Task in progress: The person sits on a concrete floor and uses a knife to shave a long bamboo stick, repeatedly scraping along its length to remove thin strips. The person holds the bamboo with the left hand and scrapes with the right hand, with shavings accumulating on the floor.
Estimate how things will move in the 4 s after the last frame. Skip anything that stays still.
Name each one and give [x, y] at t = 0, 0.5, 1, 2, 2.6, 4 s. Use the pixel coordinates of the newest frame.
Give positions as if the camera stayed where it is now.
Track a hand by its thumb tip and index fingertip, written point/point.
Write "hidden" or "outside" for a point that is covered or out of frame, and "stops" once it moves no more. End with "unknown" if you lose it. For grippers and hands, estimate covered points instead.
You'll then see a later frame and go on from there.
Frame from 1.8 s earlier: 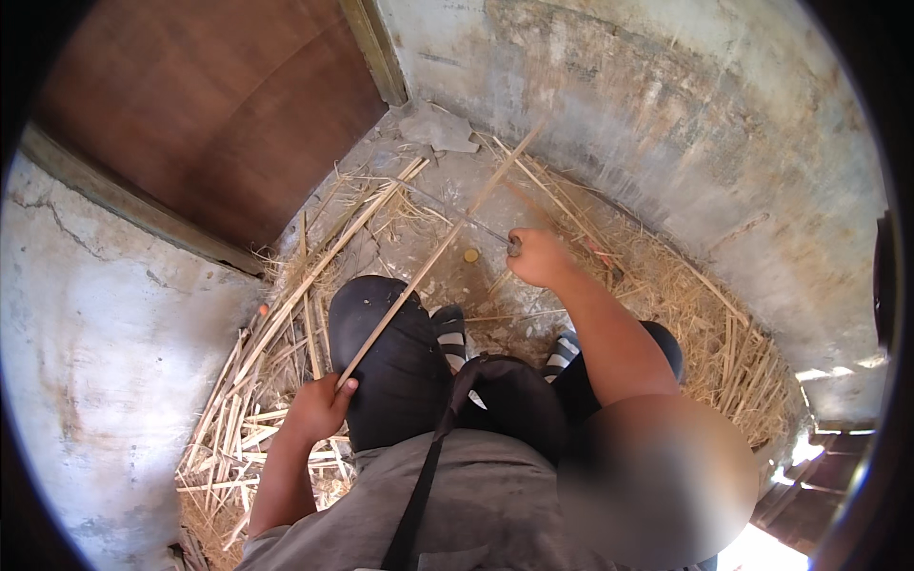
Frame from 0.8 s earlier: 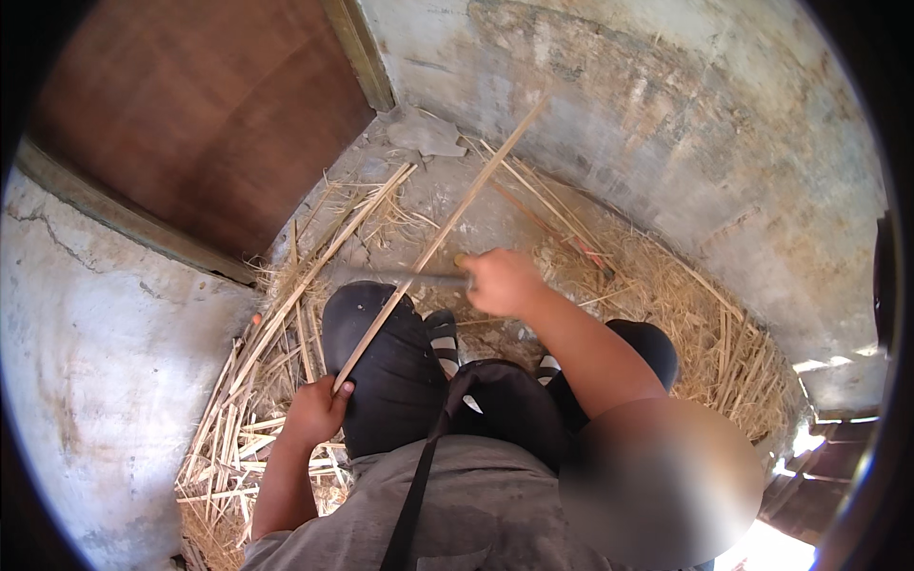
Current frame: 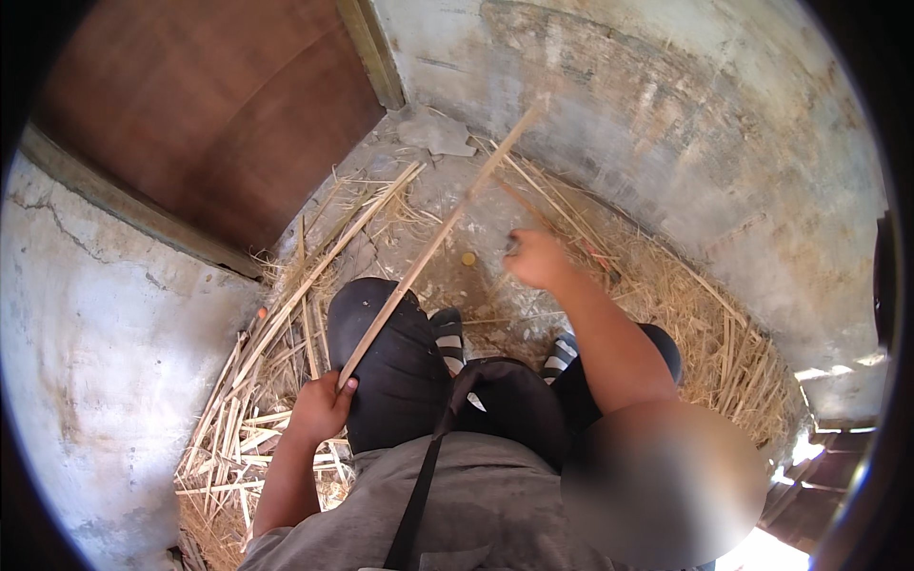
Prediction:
long bamboo strip: [427, 256] [435, 259] [441, 266] [433, 259] [442, 255] [458, 263]
long machete knife: [488, 223] [461, 247] [446, 256] [452, 236] [409, 245] [396, 276]
left hand: [354, 380]/[339, 392] [352, 380]/[335, 392] [348, 380]/[335, 385] [350, 377]/[338, 386] [346, 384]/[335, 389] [347, 413]/[325, 427]
right hand: [511, 260]/[507, 243] [496, 274]/[489, 261] [493, 286]/[484, 266] [469, 275]/[473, 245] [470, 287]/[458, 224] [469, 292]/[463, 248]

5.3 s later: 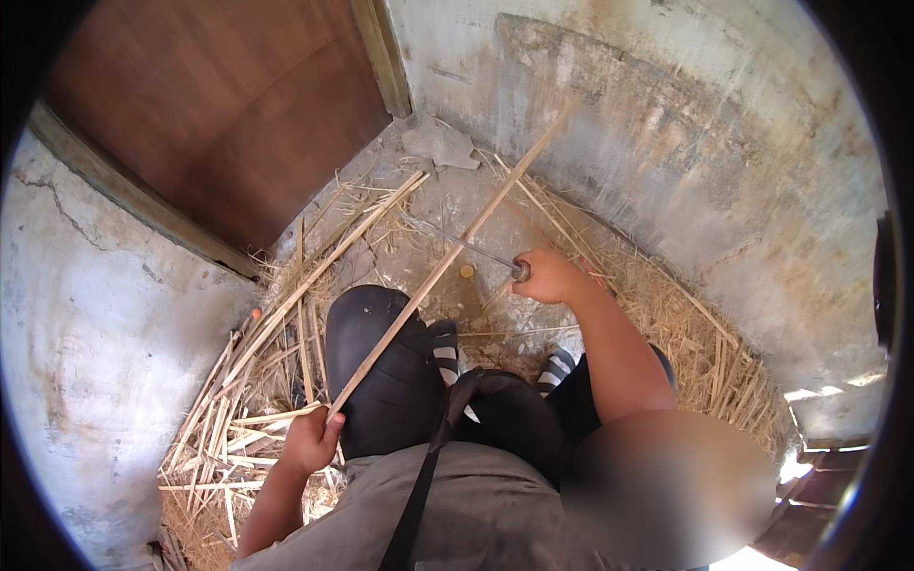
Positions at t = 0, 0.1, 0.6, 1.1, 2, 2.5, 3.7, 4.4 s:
long machete knife: [470, 247] [438, 279] [458, 264] [411, 305] [491, 242] [498, 249] [408, 324] [478, 216]
right hand: [508, 288]/[512, 271] [488, 304]/[490, 283] [488, 301]/[493, 281] [482, 316]/[478, 293] [504, 280]/[508, 261] [514, 280]/[516, 262] [485, 323]/[479, 302] [509, 282]/[512, 266]

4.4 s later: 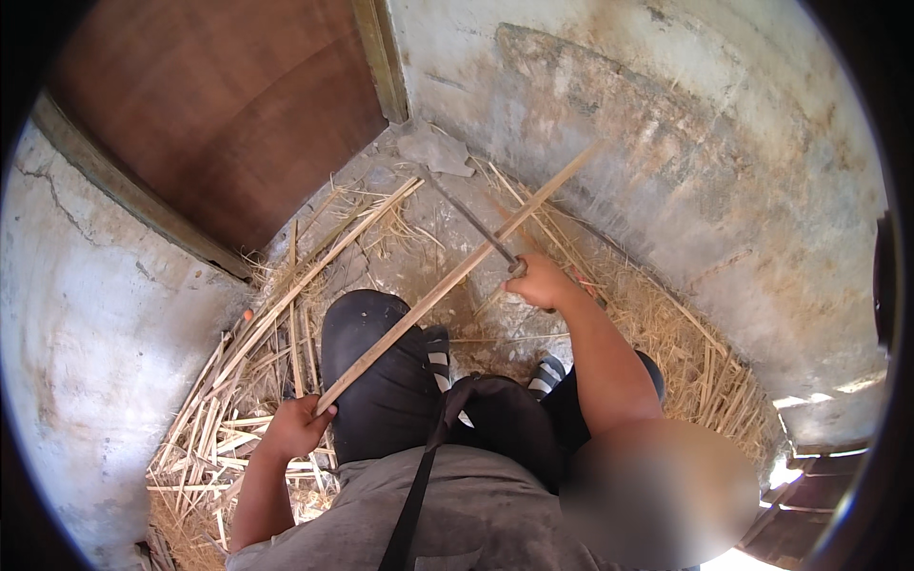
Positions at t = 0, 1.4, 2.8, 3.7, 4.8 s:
long machete knife: [476, 224] [414, 308] [402, 318] [429, 274] [409, 321]
right hand: [504, 290]/[508, 274] [482, 318]/[482, 292] [478, 330]/[478, 300] [495, 304]/[487, 285] [487, 317]/[483, 294]

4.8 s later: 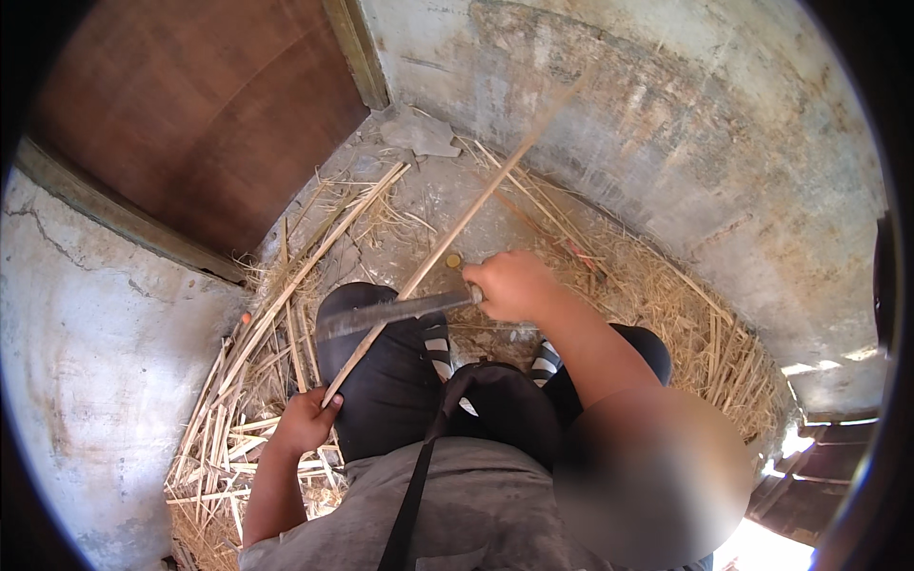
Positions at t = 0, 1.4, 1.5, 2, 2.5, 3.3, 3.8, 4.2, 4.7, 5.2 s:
long bamboo strip: [431, 260] [427, 247] [446, 251] [444, 256] [453, 266] [439, 260] stops
long machete knife: [404, 310] [410, 283] [404, 297] [471, 250] [497, 236] [475, 223] [478, 234] [475, 216] [523, 209] [511, 209]
left hand: [340, 398]/[331, 409] [337, 393]/[324, 403] [336, 394]/[322, 403] [330, 399]/[318, 407] [333, 414]/[320, 421] [334, 403]/[327, 409] [331, 406]/[321, 413] [329, 408]/[320, 415] [318, 414]/[309, 420] [313, 417]/[305, 423]
right hand: [485, 301]/[480, 277] [479, 299]/[477, 274] [476, 297]/[474, 274] [492, 283]/[488, 267] [505, 271]/[507, 253] [507, 287]/[510, 265] [513, 265]/[511, 248] [510, 268]/[506, 251] [532, 247]/[537, 235] [515, 248]/[524, 235]

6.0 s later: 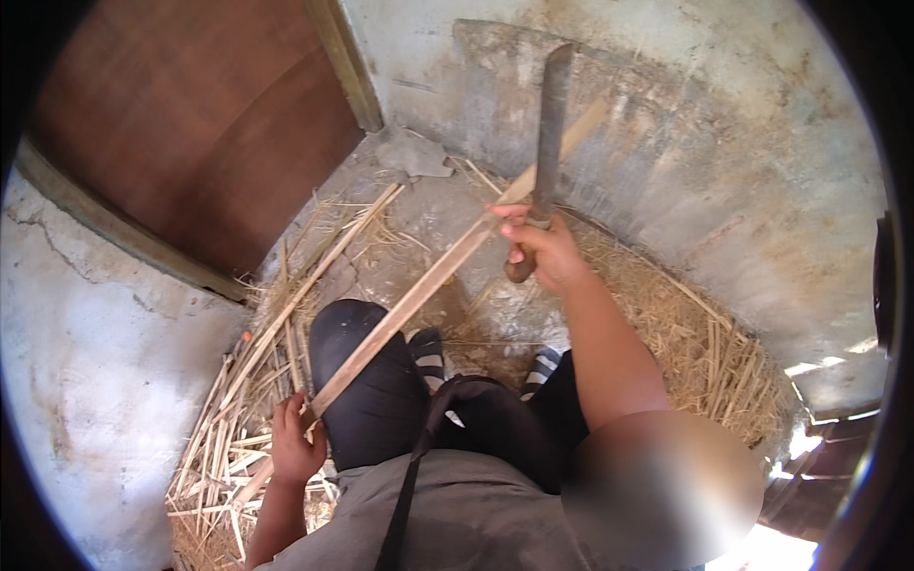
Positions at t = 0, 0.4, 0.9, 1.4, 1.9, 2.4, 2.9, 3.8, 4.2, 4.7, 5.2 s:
long bamboo strip: [444, 267] [440, 268] [413, 277] [418, 286] [422, 295] [414, 288] [423, 282] [397, 290] [404, 283] [403, 283] [413, 291]
long machete knife: [546, 168] [510, 214] [485, 237] [443, 256] [407, 292] [449, 231] [446, 271] [393, 307] [410, 269] [407, 283] [405, 284]
left hand: [316, 424]/[297, 390] [324, 421]/[311, 421] [322, 415]/[311, 429] [315, 416]/[300, 433] [314, 416]/[298, 430] [312, 420]/[298, 436] [317, 420]/[304, 434] [313, 423]/[304, 436] [312, 421]/[300, 436] [307, 421]/[298, 433] [301, 425]/[287, 438]
right hand: [505, 226]/[498, 208] [497, 243]/[510, 226] [489, 269]/[491, 253] [491, 290]/[488, 269] [485, 306]/[480, 283] [498, 274]/[503, 253] [485, 294]/[485, 274] [471, 310]/[475, 288] [474, 294]/[478, 273] [475, 301]/[478, 274] [480, 294]/[484, 266]

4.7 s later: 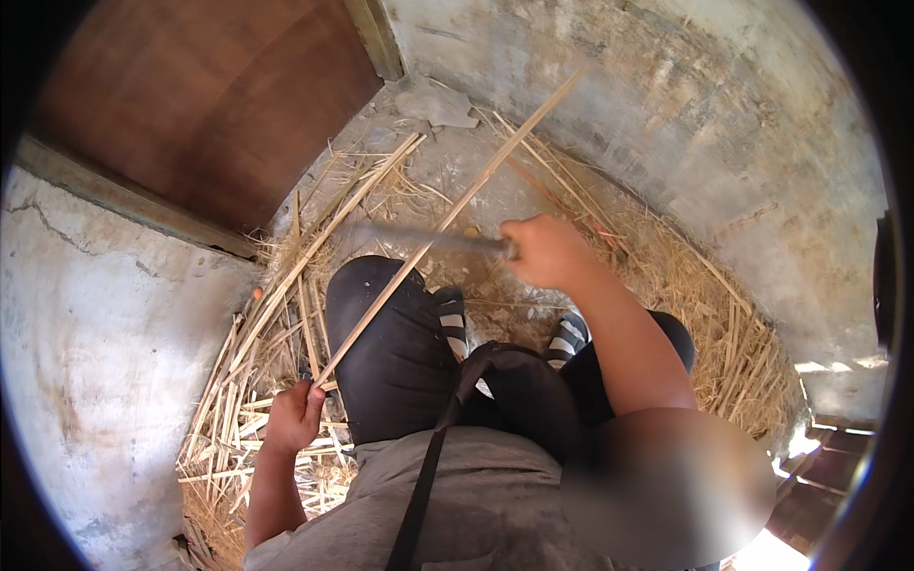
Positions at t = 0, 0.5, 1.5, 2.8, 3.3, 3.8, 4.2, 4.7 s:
long bamboo strip: [430, 240] [441, 249] [447, 247] [461, 239] [458, 236] [463, 235] [465, 239] [444, 243]
long machete knife: [436, 240] [432, 241] [523, 206] [460, 235] [547, 184] [564, 181] [432, 270] [500, 216]
left hand: [322, 390]/[312, 402] [316, 394]/[300, 407] [337, 389]/[319, 405] [343, 382]/[330, 395] [339, 378]/[324, 393] stops
right hand: [510, 264]/[514, 234] [515, 256]/[519, 226] [538, 247]/[533, 229] [533, 257]/[531, 236] [552, 222]/[557, 205] [550, 222]/[556, 207] [511, 278]/[503, 253] [524, 258]/[513, 233]

